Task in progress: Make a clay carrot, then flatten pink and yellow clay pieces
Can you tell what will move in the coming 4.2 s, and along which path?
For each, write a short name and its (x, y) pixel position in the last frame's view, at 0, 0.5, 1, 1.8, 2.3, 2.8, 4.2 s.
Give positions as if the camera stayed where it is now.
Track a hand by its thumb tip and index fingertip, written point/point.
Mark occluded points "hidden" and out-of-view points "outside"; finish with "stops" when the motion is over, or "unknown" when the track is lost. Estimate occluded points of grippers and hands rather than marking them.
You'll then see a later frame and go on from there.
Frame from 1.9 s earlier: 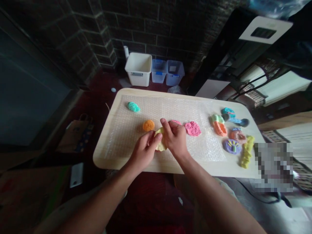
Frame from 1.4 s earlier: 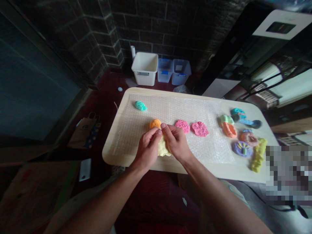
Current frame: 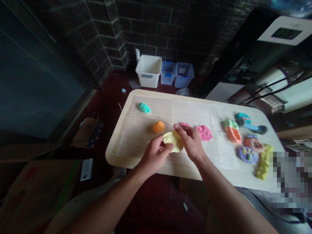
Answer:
large flattened yellow clay: (174, 141) (172, 134) (172, 132) (169, 132) (166, 140) (165, 146) (162, 151)
left hand: (176, 144)/(174, 143) (173, 135)/(170, 146) (176, 138)/(171, 142) (170, 135)/(169, 137) (163, 132)/(166, 136) (160, 130)/(162, 139) (162, 130)/(164, 139)
right hand: (173, 126)/(176, 137) (182, 120)/(180, 133) (183, 121)/(180, 134) (168, 137)/(168, 140) (165, 133)/(166, 139) (164, 131)/(165, 144) (162, 129)/(164, 145)

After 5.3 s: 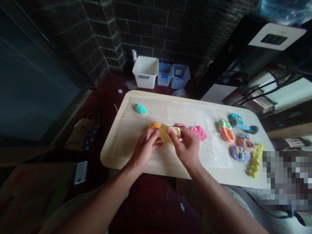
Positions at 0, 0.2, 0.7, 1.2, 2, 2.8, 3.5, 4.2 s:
large flattened yellow clay: (166, 133) (153, 142) hidden hidden (163, 147) (162, 149) (163, 152) (160, 154)
left hand: (158, 130)/(161, 132) (140, 124)/(160, 127) unknown
right hand: (168, 131)/(168, 134) (152, 154)/(150, 140) (138, 162)/(143, 131) (143, 162)/(144, 130) (165, 135)/(164, 141) (163, 139)/(165, 141) (162, 141)/(164, 141) (163, 140)/(162, 139)

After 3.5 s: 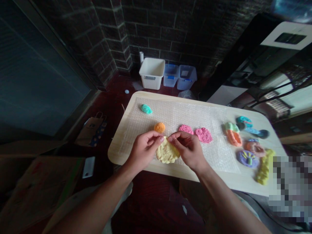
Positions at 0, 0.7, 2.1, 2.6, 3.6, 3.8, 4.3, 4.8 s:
large flattened yellow clay: (167, 151) (164, 153) (169, 149) (171, 150) (165, 149) (162, 149) (162, 153) (163, 144)

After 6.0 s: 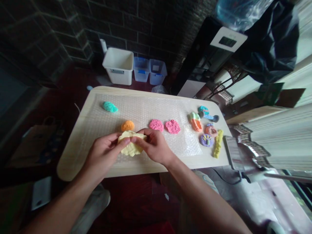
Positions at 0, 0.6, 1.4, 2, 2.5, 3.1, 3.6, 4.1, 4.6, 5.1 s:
large flattened yellow clay: (132, 144) (128, 142) (133, 146) (130, 140) (130, 136) (133, 140) (133, 143) (127, 141) (128, 143) (129, 136)
left hand: (132, 139)/(132, 136) (123, 135)/(128, 138) (132, 139)/(134, 139) (124, 134)/(130, 134) (125, 134)/(130, 133) (128, 137)/(131, 138) (128, 136)/(128, 141) (132, 139)/(134, 134) (132, 140)/(135, 137) (127, 135)/(131, 135)
right hand: (127, 142)/(129, 140) (131, 136)/(129, 137) (129, 141)/(131, 143) (132, 136)/(132, 139) (135, 133)/(135, 135) (130, 139)/(130, 140) (129, 140)/(131, 142) (131, 137)/(130, 138) (127, 141)/(131, 146) (131, 137)/(133, 141)

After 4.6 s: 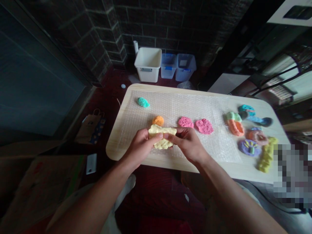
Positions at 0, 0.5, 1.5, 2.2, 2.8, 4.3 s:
large flattened yellow clay: (162, 137) (164, 130) (165, 136) (166, 133) (164, 130) (165, 135)
left hand: (166, 134)/(167, 132) (163, 129)/(164, 129) (167, 133)/(166, 134) (165, 132)/(167, 133) (159, 126)/(160, 130) (168, 138)/(164, 136)
right hand: (164, 135)/(165, 140) (167, 132)/(167, 135) (164, 136)/(164, 140) (166, 137)/(165, 137) (169, 132)/(167, 134) (163, 144)/(162, 140)

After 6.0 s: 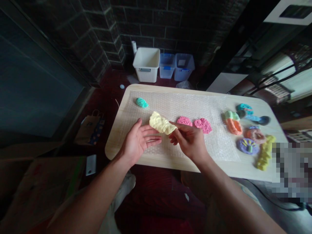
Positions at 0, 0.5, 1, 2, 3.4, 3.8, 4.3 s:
large flattened yellow clay: (161, 124) (161, 135) (159, 140) (166, 149) stops
left hand: (146, 118)/(158, 126) (164, 133)/(163, 130) (157, 141)/(156, 129) (153, 134)/(157, 134) (176, 140)/(171, 132) (173, 140)/(175, 136) (167, 138)/(168, 138)
right hand: (170, 129)/(166, 125) (170, 127)/(163, 129) (163, 136)/(166, 134) (179, 134)/(174, 124) (174, 139)/(175, 131) (175, 139)/(172, 136) (171, 138)/(167, 135)

